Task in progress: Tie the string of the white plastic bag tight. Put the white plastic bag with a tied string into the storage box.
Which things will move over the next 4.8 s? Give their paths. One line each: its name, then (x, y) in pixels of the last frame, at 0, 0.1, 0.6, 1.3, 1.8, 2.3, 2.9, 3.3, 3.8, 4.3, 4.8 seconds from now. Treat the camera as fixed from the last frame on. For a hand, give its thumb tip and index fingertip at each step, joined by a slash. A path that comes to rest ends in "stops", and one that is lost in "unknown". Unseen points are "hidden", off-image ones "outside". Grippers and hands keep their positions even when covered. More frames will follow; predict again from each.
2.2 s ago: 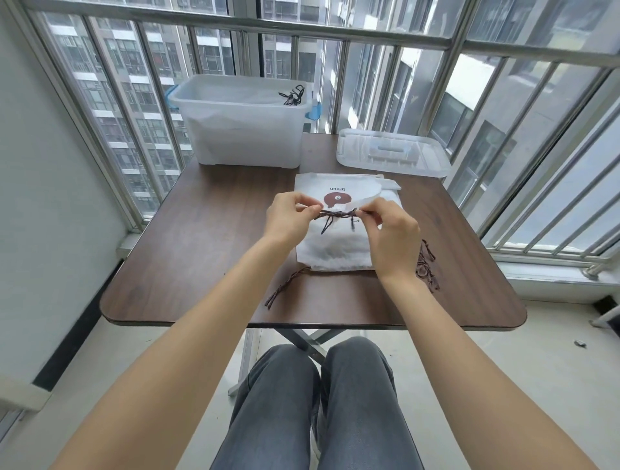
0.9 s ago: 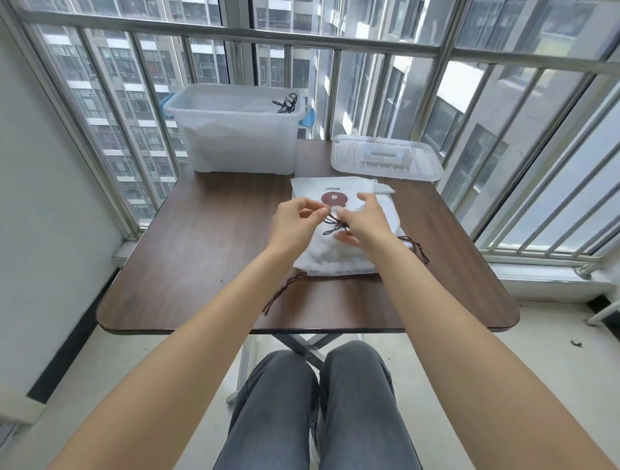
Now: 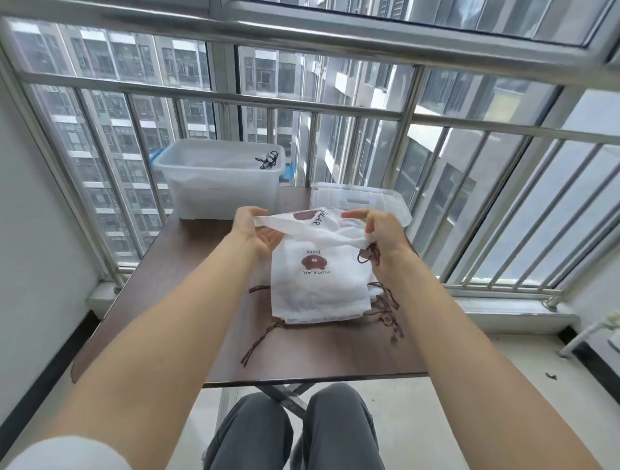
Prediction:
white drawstring bag with bear print: (314, 225) (311, 212) (250, 148) (232, 162) (238, 165) (245, 163) stops
white drawstring bag with bear print: (319, 276) (319, 276) (319, 276) (319, 276) (319, 276) (319, 276) (319, 276) (319, 259) (317, 257) stops
left hand: (272, 215)/(278, 217) (263, 206)/(270, 203) (200, 146)/(199, 127) (194, 152)/(202, 153) (223, 155)/(221, 165) (261, 180)/(271, 183) (302, 316)/(308, 281) (270, 262)/(273, 259) (260, 259)/(268, 261) (241, 266)/(244, 265) (234, 262)/(236, 262)
right hand: (367, 235)/(342, 218) (368, 228)/(347, 210) (308, 149)/(302, 142) (270, 158)/(262, 158) (257, 159)/(252, 157) (311, 204)/(301, 194) (348, 311)/(330, 279) (345, 274)/(344, 278) (345, 275)/(345, 271) (353, 271)/(358, 274) (365, 261)/(361, 264)

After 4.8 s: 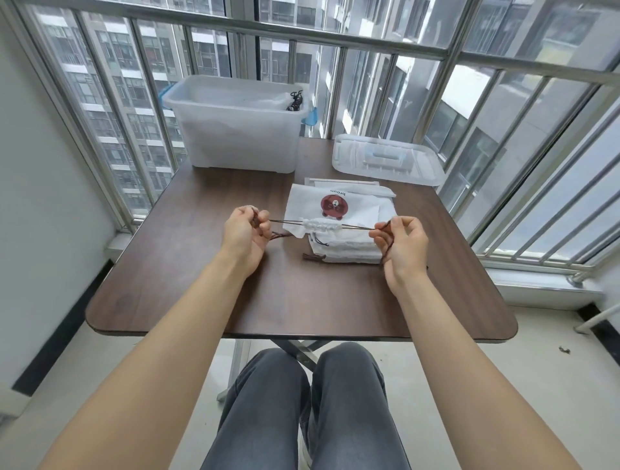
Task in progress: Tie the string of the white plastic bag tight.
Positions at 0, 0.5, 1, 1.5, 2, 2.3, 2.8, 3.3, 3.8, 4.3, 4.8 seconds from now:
white drawstring bag with bear print: (337, 211) (339, 209) (338, 208) (336, 208) (338, 210) (345, 209) (351, 213) (350, 208) (345, 209) (338, 207) (339, 211)
left hand: (251, 213)/(254, 212) (313, 227)/(289, 234) (301, 214)/(276, 234) (297, 207)/(271, 228) (310, 204)/(307, 238) (324, 208)/(341, 217) (320, 194)/(336, 195) (310, 212)/(317, 189) (336, 216)/(339, 209) (327, 213)/(332, 215) (262, 181)/(284, 192)
right hand: (396, 218)/(393, 221) (356, 228)/(368, 235) (360, 225)/(371, 242) (366, 219)/(376, 238) (351, 220)/(346, 239) (347, 214)/(339, 225) (329, 224)/(323, 228) (326, 234)/(327, 251) (325, 234)/(325, 238) (329, 228)/(331, 236) (345, 220)/(351, 232)

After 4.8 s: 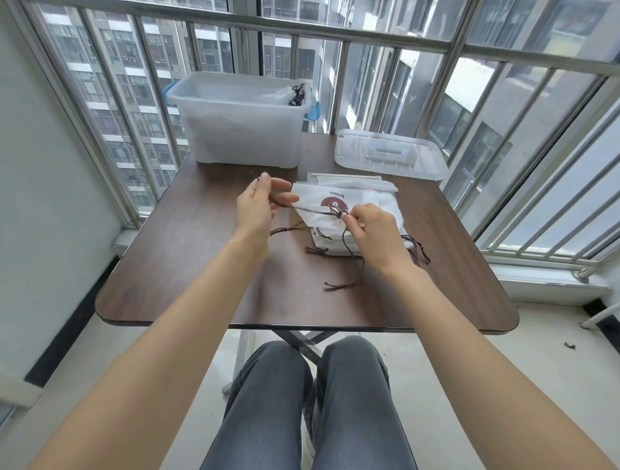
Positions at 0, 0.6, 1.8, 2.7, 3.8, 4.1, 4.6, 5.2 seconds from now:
left hand: (264, 175)/(287, 186) (319, 216)/(315, 200) (310, 229)/(314, 233) (329, 194)/(337, 209) (336, 202)/(346, 196) (333, 210)/(353, 201) (333, 216)/(339, 204) (328, 209)/(315, 199)
right hand: (347, 213)/(353, 225) (345, 214)/(349, 223) (364, 222)/(364, 227) (374, 200)/(375, 205) (350, 204)/(341, 195) (348, 205)/(350, 204) (333, 207)/(336, 215) (339, 210)/(335, 210)

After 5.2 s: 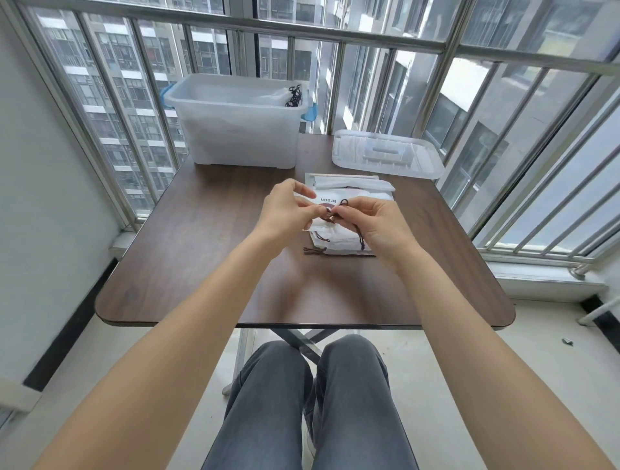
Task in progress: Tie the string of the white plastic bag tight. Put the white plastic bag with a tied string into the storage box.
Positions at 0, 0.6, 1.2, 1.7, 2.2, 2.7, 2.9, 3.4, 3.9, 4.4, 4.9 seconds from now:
white drawstring bag with bear print: (340, 203) (336, 202) (337, 202) (336, 201) (336, 204) (335, 204) (334, 202) (336, 202) (325, 179) (298, 98) (233, 62)
left hand: (325, 209)/(313, 199) (321, 196)/(333, 203) (318, 205)/(324, 210) (324, 204)/(328, 205) (302, 206)/(303, 212) (285, 206)/(293, 207) (294, 206)/(296, 212) (302, 183)/(295, 194) (315, 174)/(311, 186) (266, 110)/(272, 91) (189, 72)/(158, 23)
right hand: (336, 209)/(332, 209) (343, 207)/(344, 210) (343, 215)/(341, 213) (339, 212)/(338, 211) (357, 210)/(357, 215) (359, 207)/(359, 212) (361, 205)/(362, 208) (371, 193)/(369, 186) (335, 183)/(342, 173) (331, 123)/(325, 101) (261, 68)/(263, 70)

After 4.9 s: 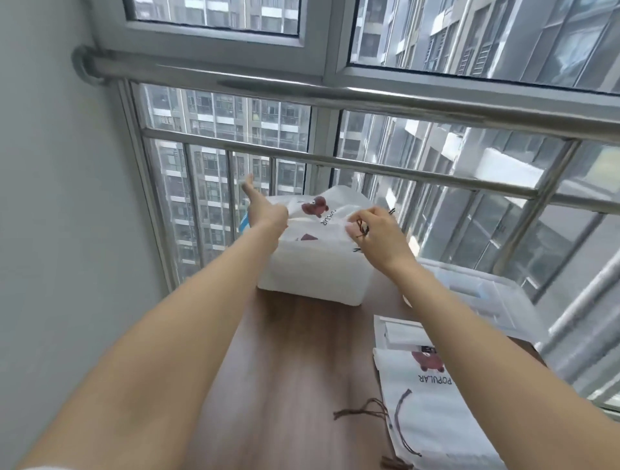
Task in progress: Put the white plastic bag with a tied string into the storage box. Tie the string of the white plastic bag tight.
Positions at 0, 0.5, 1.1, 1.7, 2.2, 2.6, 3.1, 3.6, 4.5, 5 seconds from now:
white drawstring bag with bear print: (320, 212) (323, 222) (324, 232) stops
white drawstring bag with bear print: (434, 399) (434, 399) (434, 399) (434, 399) (434, 399) (428, 376) (420, 377) (422, 373) (424, 375) (424, 365)
left hand: (275, 219)/(256, 175) (314, 234)/(315, 233) (307, 242)/(300, 229) (354, 246)/(360, 244) (439, 428)/(429, 422) (409, 400)/(407, 403) (381, 370)/(383, 369) (389, 370)/(387, 385) (382, 374)/(372, 386) (423, 400)/(379, 408)
right hand: (348, 223)/(348, 220) (349, 235)/(353, 245) (344, 245)/(340, 245) (413, 281)/(402, 269) (481, 452)/(459, 409) (482, 427)/(483, 427) (501, 419)/(497, 428) (474, 402)/(490, 425) (500, 425)/(517, 421) (467, 415)/(488, 453)

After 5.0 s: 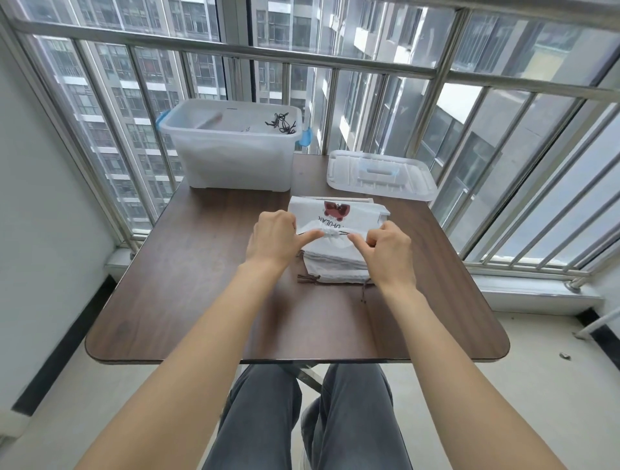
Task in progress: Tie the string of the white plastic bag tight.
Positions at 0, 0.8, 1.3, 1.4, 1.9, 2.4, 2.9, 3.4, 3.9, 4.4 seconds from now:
white drawstring bag with bear print: (335, 220) (334, 228) (330, 240) (330, 241) (323, 248) (329, 207) (325, 217) (318, 222) (323, 218) (332, 220)
left hand: (322, 228)/(289, 239) (299, 210)/(284, 227) (298, 224)/(285, 240) (301, 223)/(291, 245) (303, 213)/(313, 236) (319, 215)/(338, 225) (306, 216)/(313, 220) (323, 233)/(337, 234) (329, 233)/(338, 239) (279, 205)/(278, 210)
right hand: (353, 232)/(366, 254) (368, 230)/(381, 256) (364, 225)/(377, 252) (360, 228)/(366, 253) (358, 224)/(349, 245) (322, 232)/(313, 247) (326, 243)/(324, 257) (331, 247)/(330, 256) (328, 249)/(324, 251) (343, 242)/(346, 252)

